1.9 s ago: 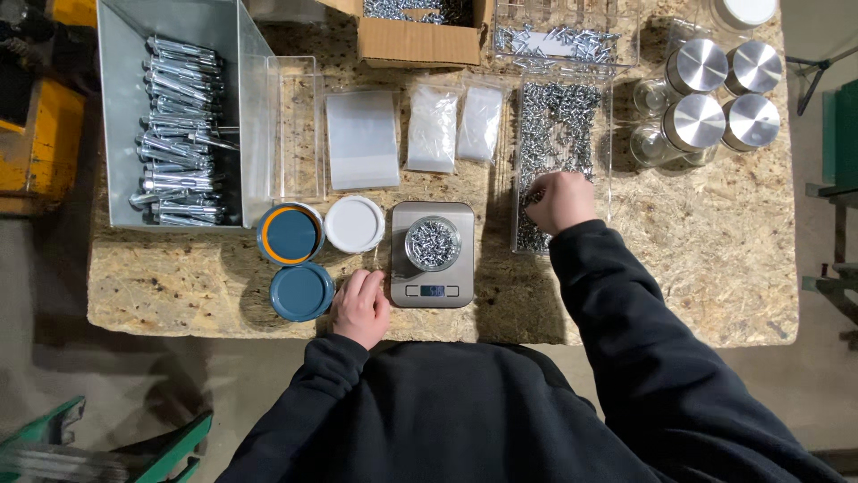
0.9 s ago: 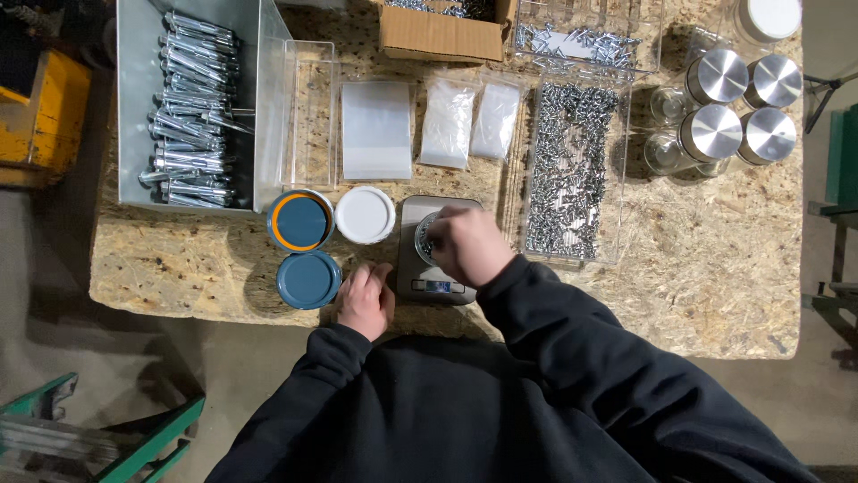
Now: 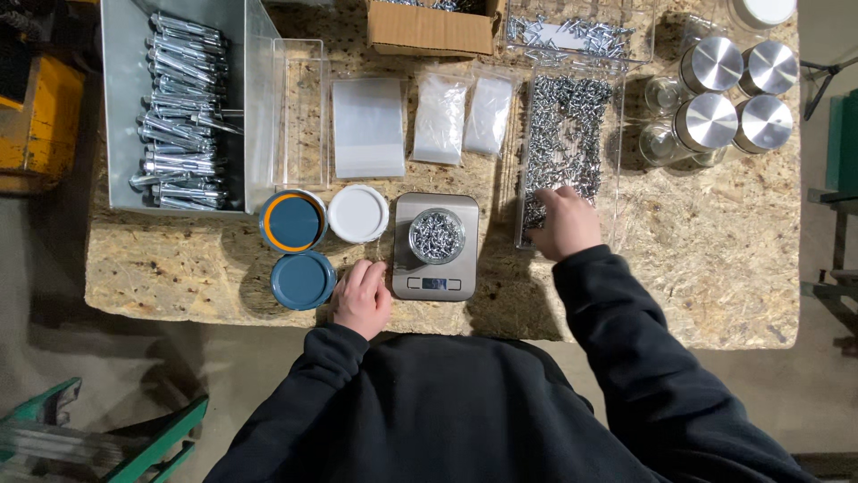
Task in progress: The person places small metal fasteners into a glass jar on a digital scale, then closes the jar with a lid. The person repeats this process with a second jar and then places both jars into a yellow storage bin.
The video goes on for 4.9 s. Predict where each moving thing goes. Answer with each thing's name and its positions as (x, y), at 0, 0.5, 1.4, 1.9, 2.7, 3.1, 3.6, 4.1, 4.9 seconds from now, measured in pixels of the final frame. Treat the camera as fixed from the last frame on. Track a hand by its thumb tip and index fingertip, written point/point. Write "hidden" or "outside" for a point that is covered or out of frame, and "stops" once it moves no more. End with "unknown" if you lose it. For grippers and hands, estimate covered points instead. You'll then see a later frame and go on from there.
pinch of small metal fasteners: hidden (534, 218) (525, 199) (439, 235) (446, 233) (445, 233) (443, 231) (442, 234) (469, 228)
right hand: (536, 235)/(536, 198) (542, 228)/(536, 221) (508, 210)/(504, 193) (436, 240)/(435, 235) (438, 240)/(436, 228) (437, 242)/(434, 228) (447, 235)/(439, 232) (442, 239)/(435, 234) (463, 234)/(448, 224)

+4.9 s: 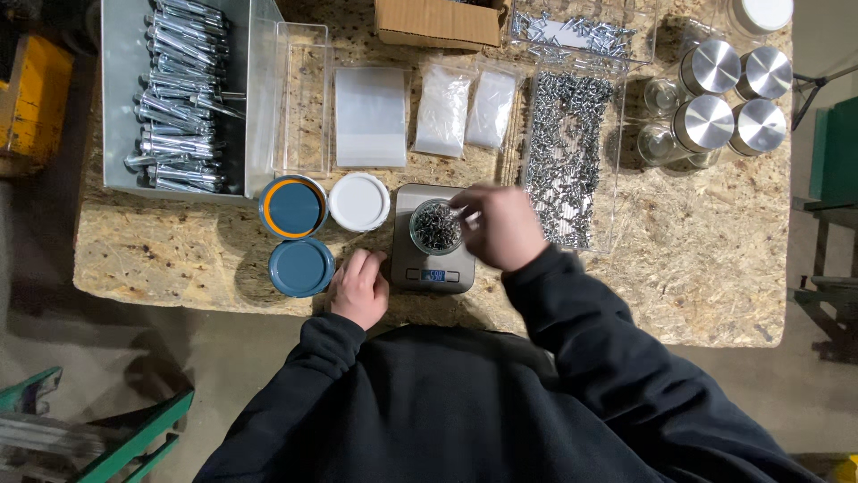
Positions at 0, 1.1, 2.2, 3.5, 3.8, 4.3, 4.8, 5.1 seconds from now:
glass jar of small fasteners: (436, 227) (436, 227) (436, 227) (438, 224) (438, 230) (464, 255) stops
blue lid with orange seal: (292, 207) (292, 207) (292, 207) (292, 207) (292, 207) (294, 203) (441, 249) (444, 244)
left hand: (376, 276)/(385, 259) (375, 272)/(384, 259) (376, 272)/(385, 259) (323, 282)/(311, 238) (329, 251)/(300, 207) (298, 239)/(318, 176) (469, 286)/(426, 236) (490, 267)/(438, 193)
right hand: (463, 224)/(448, 213) (518, 210)/(512, 193) (514, 241)/(507, 227) (423, 257)/(453, 201) (424, 256)/(453, 205) (436, 290)/(475, 219) (422, 282)/(456, 210) (434, 267)/(465, 205)

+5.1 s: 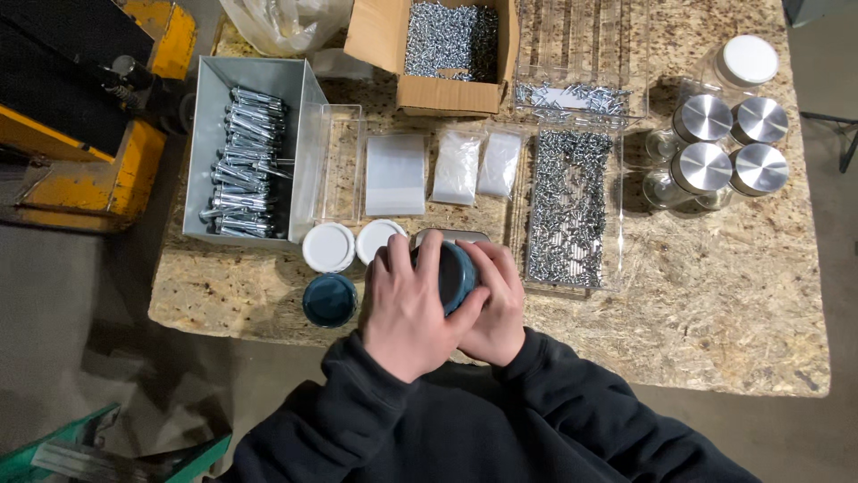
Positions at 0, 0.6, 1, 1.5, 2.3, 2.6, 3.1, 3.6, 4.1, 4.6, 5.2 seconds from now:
glass jar of small fasteners: (454, 280) (465, 310) (458, 268) (466, 290) (470, 267) (467, 275) (465, 299) (455, 320) (531, 422) outside outside
blue lid with orange seal: (442, 278) (454, 306) (451, 262) (461, 285) (460, 262) (460, 271) (465, 295) (457, 316) (535, 420) outside outside
jar with blue lid: (328, 299) (328, 299) (328, 299) (328, 299) (328, 299) (328, 299) (331, 298) (337, 329) (453, 341) (739, 476) outside
left hand: (483, 298)/(438, 236) (491, 350)/(484, 256) (490, 276)/(463, 218) (502, 315)/(488, 245) (500, 284)/(465, 227) (495, 298)/(461, 242) (364, 330)/(300, 280) (364, 344)/(310, 306) (447, 374)/(459, 290) outside/(690, 395) outside
right hand: (436, 299)/(461, 245) (432, 348)/(450, 271) (444, 293)/(468, 234) (465, 324)/(457, 261) (455, 285)/(482, 232) (453, 293)/(467, 241) (450, 335)/(466, 266) (441, 348)/(459, 283) (490, 436)/(554, 380) outside outside

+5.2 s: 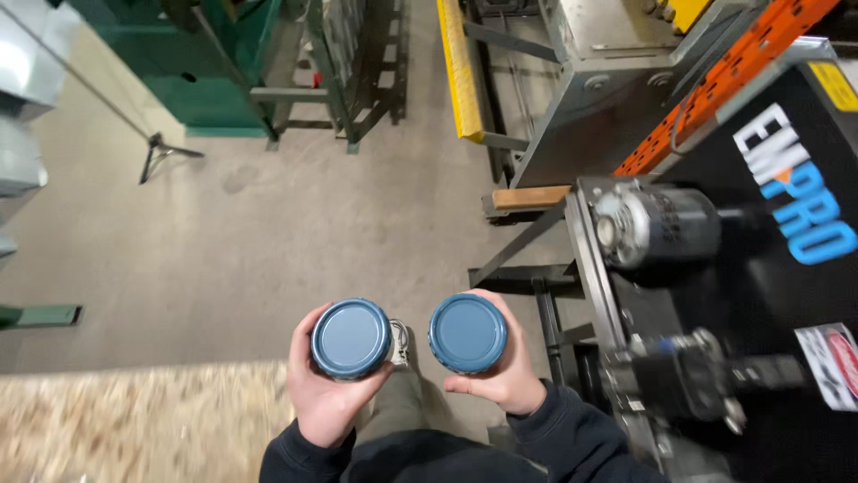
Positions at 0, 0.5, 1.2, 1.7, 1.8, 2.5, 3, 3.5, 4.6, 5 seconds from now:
glass jar of small fasteners: (466, 337) (545, 227) (617, 91) (673, 11) (676, 17) (732, 19) (791, 13) (830, 20) (843, 31) (843, 31)
blue lid with orange seal: (468, 333) (548, 223) (620, 88) (676, 8) (678, 14) (735, 18) (794, 12) (833, 20) (848, 30) (848, 30)
jar with blue lid: (351, 339) (441, 199) (552, 53) outside outside outside outside outside (845, 10) (845, 10)
left hand: (391, 361)/(329, 308) (454, 242)/(410, 192) (547, 107)/(527, 66) (589, 42)/(574, 11) (600, 34)/(590, 1) (692, 9)/outside (764, 7)/outside (797, 13)/(836, 3) (796, 28)/(838, 14) (663, 38)/(670, 43)
right hand: (448, 382)/(465, 295) (519, 259)/(542, 209) (587, 116)/(615, 94) (648, 29)/(667, 24) (646, 36)/(672, 26) (700, 32)/(735, 31) (762, 20)/(798, 28) (801, 27)/(838, 36) (802, 42)/(822, 59) (700, 38)/(708, 37)

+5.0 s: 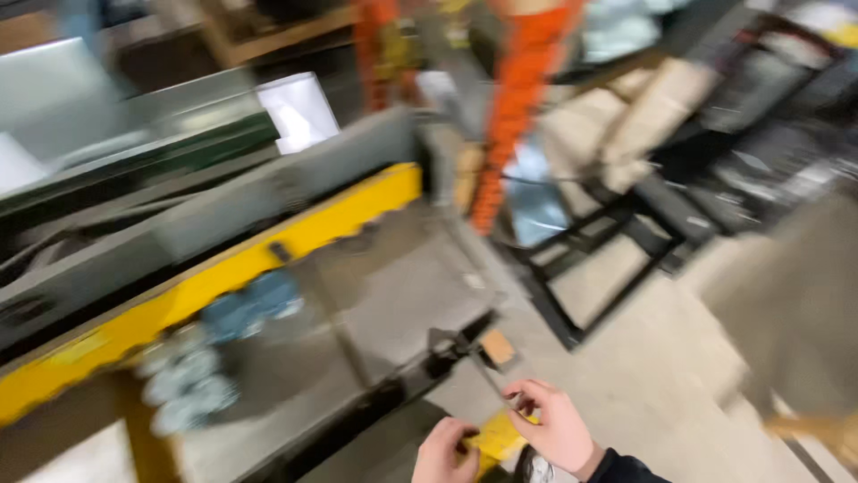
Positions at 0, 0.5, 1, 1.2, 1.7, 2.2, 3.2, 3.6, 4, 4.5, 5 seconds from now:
jar with white lid: hidden hidden (418, 19) (418, 19) (418, 19) (418, 19) (369, 270) (351, 289) (339, 333) (311, 378) (312, 344)
jar with white lid: hidden hidden (427, 33) (427, 33) (427, 33) (427, 33) (417, 267) (408, 273) (420, 313) (411, 355) (398, 354)
left hand: (473, 449)/(476, 432) (372, 469)/(377, 453) (397, 459)/(401, 445) (409, 435)/(411, 430) (401, 390)/(405, 380) (387, 366)/(390, 356) (404, 285)/(359, 264) (393, 303)/(345, 282) (401, 353)/(341, 318) (390, 403)/(328, 364) (390, 373)/(337, 329)
right hand: (510, 409)/(502, 397) (409, 456)/(395, 442) (437, 449)/(434, 446) (448, 428)/(444, 430) (454, 398)/(449, 396) (452, 364)/(449, 357) (424, 292)/(441, 236) (411, 301)/(427, 243) (427, 347)/(447, 279) (428, 391)/(449, 323) (431, 392)/(453, 323)

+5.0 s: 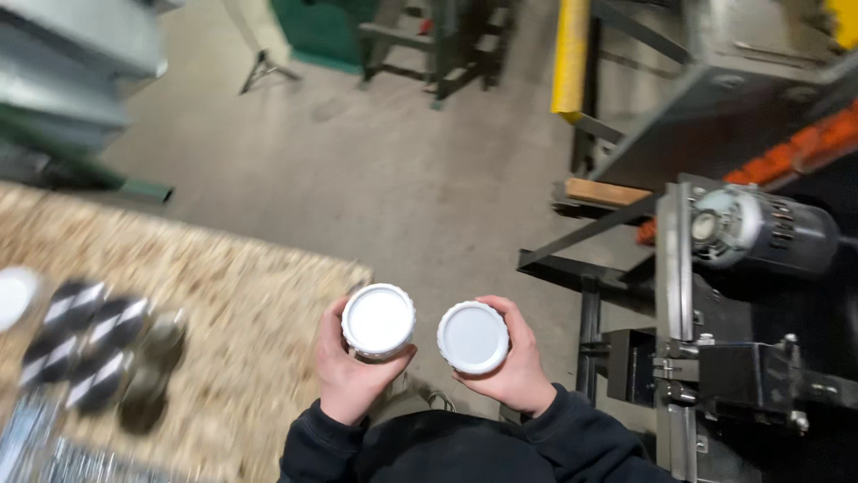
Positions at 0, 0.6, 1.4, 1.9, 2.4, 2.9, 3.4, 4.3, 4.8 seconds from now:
jar with white lid: (378, 321) (375, 310) (351, 329) (334, 329) (358, 311) (376, 239) (390, 216) (391, 206) (380, 209)
jar with white lid: (473, 338) (470, 320) (451, 326) (440, 319) (454, 311) (436, 244) (442, 213) (439, 202) (431, 205)
left hand: (410, 350)/(356, 302) (423, 337)/(368, 281) (413, 362)/(365, 313) (400, 370)/(353, 322) (410, 345)/(368, 303) (409, 268)/(374, 233) (425, 243)/(382, 209) (418, 223)/(369, 216) (413, 225)/(366, 224)
right hand: (452, 372)/(478, 304) (466, 355)/(494, 282) (462, 365)/(488, 298) (454, 363)/(478, 300) (461, 350)/(493, 292) (435, 279)/(464, 229) (443, 247)/(471, 203) (428, 235)/(460, 198) (425, 235)/(458, 201)

